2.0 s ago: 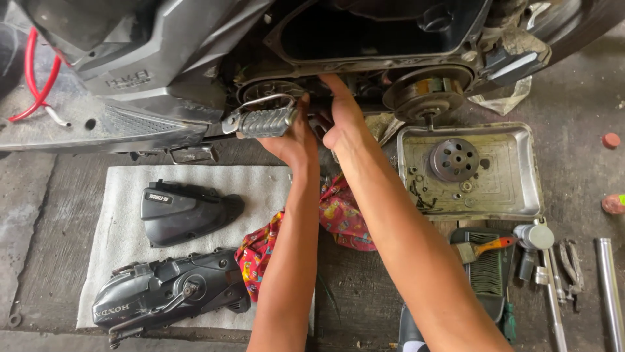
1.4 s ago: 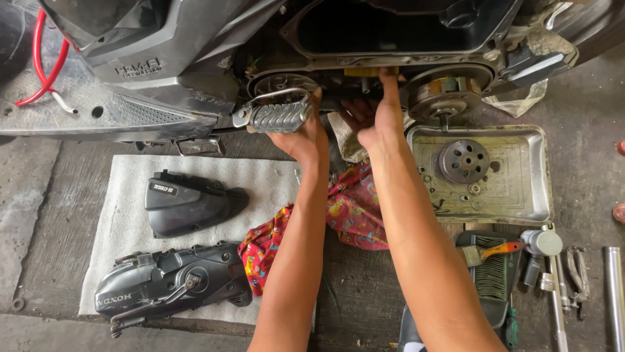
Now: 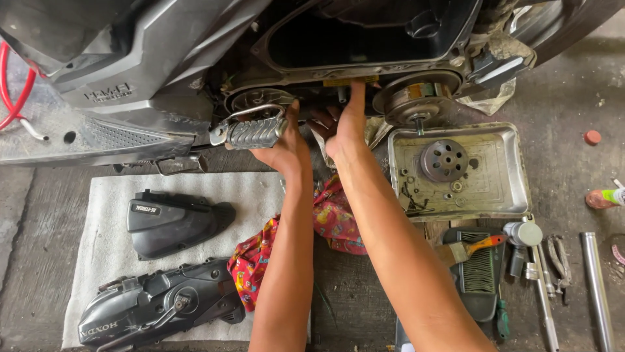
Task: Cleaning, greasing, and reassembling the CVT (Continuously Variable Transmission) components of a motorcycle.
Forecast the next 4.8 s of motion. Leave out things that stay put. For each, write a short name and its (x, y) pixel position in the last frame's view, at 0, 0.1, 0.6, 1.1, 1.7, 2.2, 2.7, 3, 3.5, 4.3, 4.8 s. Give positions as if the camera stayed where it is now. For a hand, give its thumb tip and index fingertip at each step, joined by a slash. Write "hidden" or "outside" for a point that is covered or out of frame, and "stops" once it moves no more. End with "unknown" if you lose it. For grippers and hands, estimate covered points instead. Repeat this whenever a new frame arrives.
black drive belt with yellow lettering: (350, 82) (352, 82) (343, 84) (343, 83) (338, 84) (340, 83) (345, 109) stops
silver metal collar ring: (457, 186) (457, 186) (457, 186) (457, 186) (457, 186) (457, 186) (457, 186) (457, 186) (457, 185) (458, 185) (415, 174)
left hand: (297, 105)/(243, 114) (235, 139)/(252, 105) (288, 110)/(252, 110) (288, 106)/(259, 111) (293, 111)/(257, 114) (280, 115)/(259, 118) (294, 109)/(263, 114) (298, 117)/(251, 114) (294, 91)/(259, 100) (292, 98)/(251, 112) (288, 103)/(253, 105)
right hand: (357, 74)/(335, 95) (351, 78)/(342, 98) (314, 80)/(314, 94) (295, 82)/(301, 96) (302, 78)/(298, 95) (306, 82)/(301, 97) (304, 104)/(306, 102) (308, 118)/(301, 118) (454, 181)/(448, 182) (455, 185)/(459, 182) (465, 198)/(455, 197)

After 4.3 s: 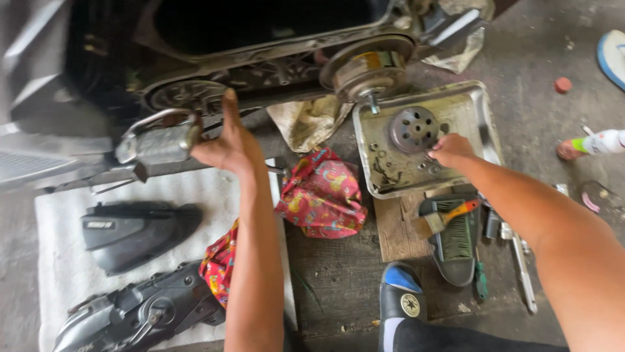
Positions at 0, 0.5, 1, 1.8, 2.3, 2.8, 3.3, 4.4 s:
finned drive pulley: (191, 100) (188, 100) (187, 98) (177, 91) (183, 93) (177, 91) (176, 93) (168, 95)
silver metal collar ring: (432, 154) (383, 154) (248, 151) (297, 193) (282, 198) (282, 198) (282, 198) (277, 183)
left hand: (232, 88)/(189, 110) (221, 98)/(182, 105) (225, 100)/(189, 107) (213, 93)/(171, 100) (224, 106)/(163, 132) (222, 105)/(162, 140) (229, 110)/(174, 134) (291, 167)/(285, 168)
right hand: (430, 155)/(434, 150) (437, 171)/(427, 170) (248, 134)/(253, 129) (302, 192)/(301, 184) (223, 107)/(212, 105) (209, 95)/(173, 93) (200, 91)/(160, 94) (178, 98)/(150, 71)

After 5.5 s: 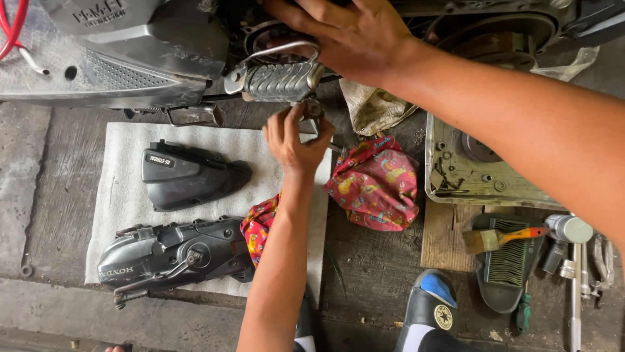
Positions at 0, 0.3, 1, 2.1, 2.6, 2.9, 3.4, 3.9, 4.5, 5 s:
left hand: (320, 118)/(301, 101) (300, 88)/(270, 70) (309, 63)/(284, 60) (306, 62)/(288, 63) (300, 62)/(291, 59) (299, 63)/(292, 59) (299, 67)/(284, 59) (293, 55)/(280, 61) (290, 61)/(274, 57) (305, 66)/(285, 47)

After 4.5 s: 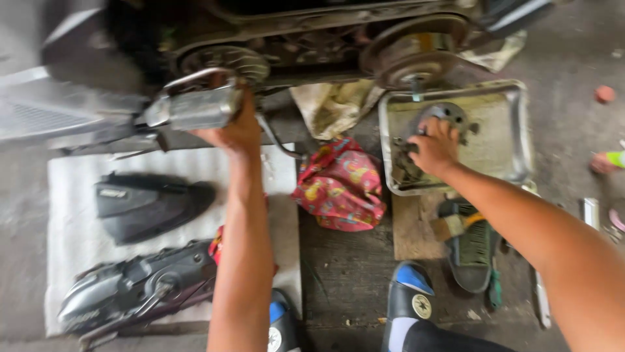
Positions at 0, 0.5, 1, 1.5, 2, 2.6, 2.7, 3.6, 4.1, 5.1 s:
finned drive pulley: (223, 66) (236, 67) (231, 61) (232, 66) (233, 61) (237, 59) (238, 64) (234, 65) (237, 62) (240, 61)
left hand: (237, 86)/(218, 85) (252, 89)/(228, 74) (241, 95)/(232, 86) (240, 91)/(227, 84) (236, 86)/(228, 86) (237, 83)/(235, 92) (241, 85)/(239, 96) (248, 84)/(235, 82) (239, 86)/(223, 80) (232, 85)/(219, 78)
right hand: (412, 155)/(412, 143) (373, 157)/(374, 154) (242, 96)/(238, 85) (236, 97)/(238, 81) (230, 77)/(244, 81) (251, 84)/(253, 78) (253, 94)/(253, 85) (402, 145)/(405, 137) (262, 107)/(275, 94) (235, 87)/(252, 82)

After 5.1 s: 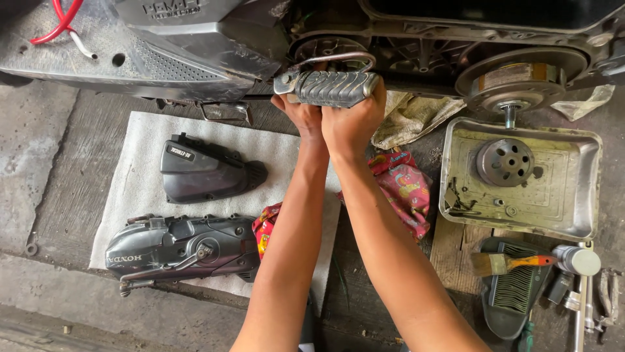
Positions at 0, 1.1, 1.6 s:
left hand: (316, 76)/(307, 68) (311, 77)/(303, 69) (304, 79)/(298, 66)

